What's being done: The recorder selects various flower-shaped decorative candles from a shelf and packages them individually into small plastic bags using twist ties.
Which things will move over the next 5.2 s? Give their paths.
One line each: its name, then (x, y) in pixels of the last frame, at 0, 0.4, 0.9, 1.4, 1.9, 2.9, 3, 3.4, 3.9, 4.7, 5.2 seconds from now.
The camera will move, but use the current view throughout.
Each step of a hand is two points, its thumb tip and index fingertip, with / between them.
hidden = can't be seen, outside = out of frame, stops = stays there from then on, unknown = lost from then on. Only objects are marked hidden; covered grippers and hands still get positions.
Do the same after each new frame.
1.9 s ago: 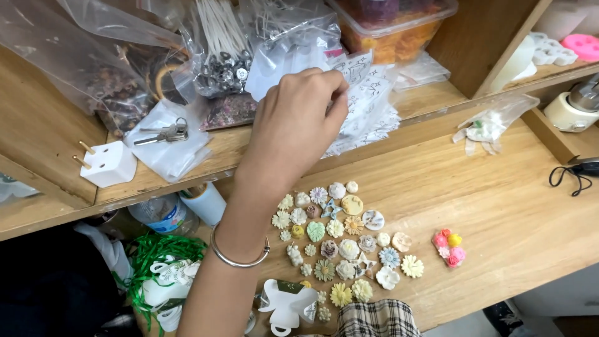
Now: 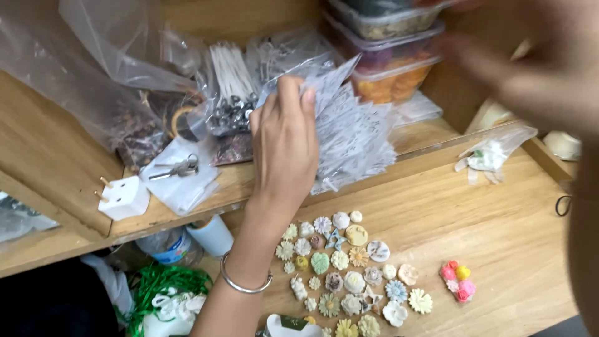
small printed plastic bag: (323, 86) (344, 126) (381, 270) (294, 312) outside (309, 309) (309, 310) (311, 314) outside outside outside
left hand: (309, 94)/(307, 96) (349, 136)/(328, 108) (308, 290)/(280, 201) (292, 314)/(298, 310) (264, 335)/(283, 324) (310, 324)/(314, 315) (316, 327)/(318, 316) outside/(347, 330) outside/(316, 306) outside unknown
right hand: (435, 42)/outside (361, 108)/(364, 109) (414, 251)/(413, 226) (311, 307)/(313, 286) (323, 306)/(318, 313) (326, 314)/(324, 299) (329, 314)/(329, 295) (322, 327)/(316, 326) outside/(312, 335) (296, 237)/(298, 228) (293, 238)/(288, 227)

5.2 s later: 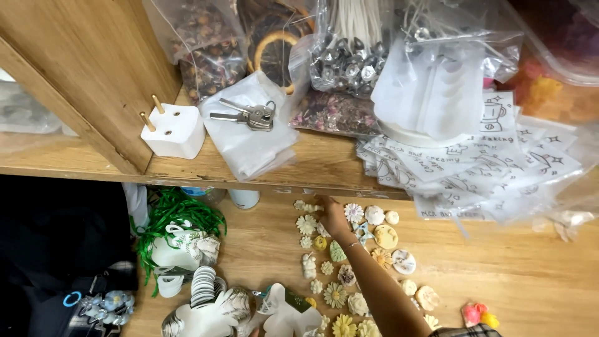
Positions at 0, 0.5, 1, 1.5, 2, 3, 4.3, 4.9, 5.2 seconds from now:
small printed plastic bag: (283, 336) outside outside outside outside outside outside (326, 319) (339, 316)
cream daisy-shaped candle: (314, 208) (358, 249) (357, 300) (354, 307) (357, 299) (362, 265) (374, 272) (369, 287) (374, 296)
right hand: (316, 212)/(315, 199) (366, 252)/(361, 233) (361, 305)/(362, 271) (348, 320)/(358, 282) (355, 326)/(365, 276) (385, 288)/(372, 269) (396, 289)/(382, 263) (388, 293)/(381, 274) (383, 288)/(375, 273)

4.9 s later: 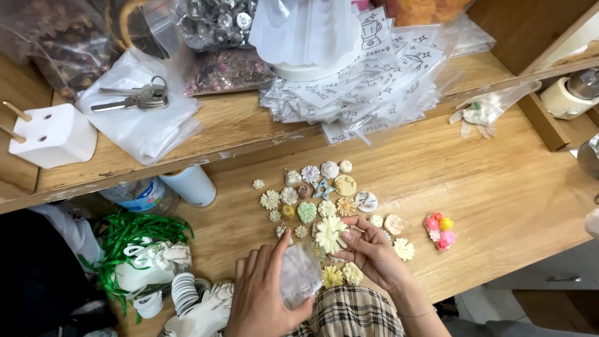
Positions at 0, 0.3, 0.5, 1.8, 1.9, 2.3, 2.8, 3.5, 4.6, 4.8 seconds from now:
small printed plastic bag: (299, 274) (309, 267) (318, 263) (296, 277) (299, 278) (316, 273) (320, 271) (320, 254) (334, 252) (324, 263)
cream daisy-shaped candle: (330, 234) (336, 240) (336, 247) (319, 261) (318, 262) (314, 269) (314, 278) (319, 261) hidden hidden
left hand: (307, 302)/(284, 225) (316, 294)/(296, 221) (324, 291)/(308, 219) (281, 261)/(284, 260) (284, 262)/(290, 259) (301, 261)/(307, 261) (309, 262)/(315, 260) (287, 256)/(293, 237) (323, 253)/(313, 247) (326, 258)/(310, 241)
right hand: (348, 233)/(339, 220) (343, 231)/(334, 221) (338, 238)/(330, 228) (330, 257)/(327, 247) (330, 260)/(327, 250) (327, 265)/(319, 255) (347, 246)/(330, 252) (351, 249)/(353, 220) (340, 258)/(344, 228) (333, 262)/(333, 255)

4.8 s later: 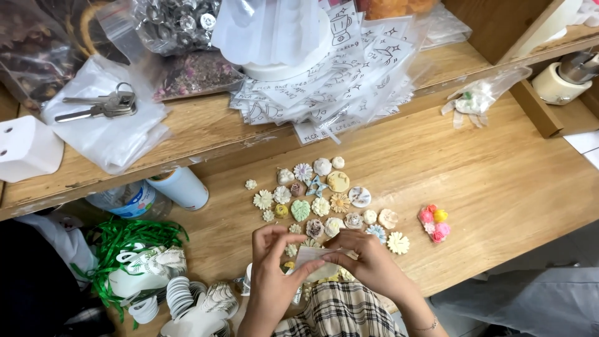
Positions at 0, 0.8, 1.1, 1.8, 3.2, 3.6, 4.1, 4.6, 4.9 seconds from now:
small printed plastic bag: (316, 263) (311, 256) (308, 262) (301, 271) (290, 283) (305, 281) (305, 286) (300, 280) (299, 275)
cream daisy-shaped candle: hidden (314, 266) (316, 269) (303, 271) (292, 281) (305, 277) (303, 276) (300, 275) (297, 268)
green and white folding gift box: (249, 281) (249, 281) (249, 281) (249, 281) (282, 298) (296, 288) (298, 290) (291, 284) (287, 278)
left hand: (317, 258)/(301, 242) (313, 261)/(295, 229) (305, 267)/(297, 240) (285, 262)/(278, 251) (269, 270)/(265, 256) (278, 273)/(274, 257) (296, 285)/(280, 273) (279, 274)/(279, 266) (293, 271)/(291, 262)
right hand: (326, 262)/(325, 254) (328, 249)/(320, 241) (325, 251)/(317, 239) (312, 276)/(307, 257) (298, 267)/(295, 252) (306, 263)/(303, 255) (307, 266)/(298, 256) (300, 268)/(296, 256) (295, 260)/(291, 247)

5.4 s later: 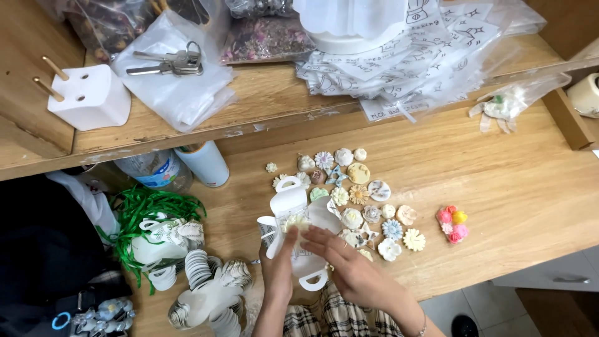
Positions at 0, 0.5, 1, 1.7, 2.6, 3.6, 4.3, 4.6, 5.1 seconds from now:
green and white folding gift box: (301, 236) (306, 234) (313, 245) (319, 251) (323, 257) (308, 240) (309, 253) (306, 252) (289, 264)
left hand: (293, 229)/(288, 223) (300, 241)/(300, 233) (303, 247)/(308, 240) (305, 248)/(291, 216) (313, 246)/(312, 242) (289, 236)/(287, 232) (300, 247)/(298, 241) (295, 254)/(295, 249) (276, 261)/(275, 264)
right hand: (334, 267)/(306, 244) (327, 244)/(314, 239) (325, 245)/(318, 238) (327, 236)/(328, 229) (326, 246)/(326, 227) (336, 237)/(341, 209) (315, 249)/(312, 235) (314, 248)/(312, 243) (301, 257)/(299, 252)

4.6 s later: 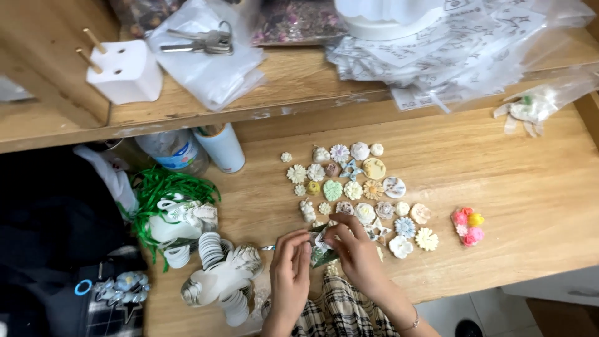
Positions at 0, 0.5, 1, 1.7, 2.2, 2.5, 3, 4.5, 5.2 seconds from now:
green and white folding gift box: (322, 246) (303, 256) (302, 270) (296, 270) (296, 273) (299, 274) (305, 276) (315, 267) (315, 273)
green ribbon strip: hidden hidden hidden (162, 212) (150, 246) (225, 252) (339, 263) (316, 263) (320, 272)
left hand: (310, 247)/(311, 242) (290, 252)/(289, 255) (237, 247)/(231, 244) (157, 213)/(152, 213) (167, 218)/(158, 220) (267, 277)/(257, 275) (299, 309)/(289, 309) (311, 277)/(311, 264) (301, 275)/(293, 276)
right hand: (330, 243)/(328, 238) (315, 250)/(314, 246) (314, 263)/(313, 260) (295, 274)/(296, 268) (291, 265)/(294, 249) (279, 251)/(264, 249) (367, 236)/(361, 225) (318, 275)/(316, 272) (320, 278)/(317, 269)

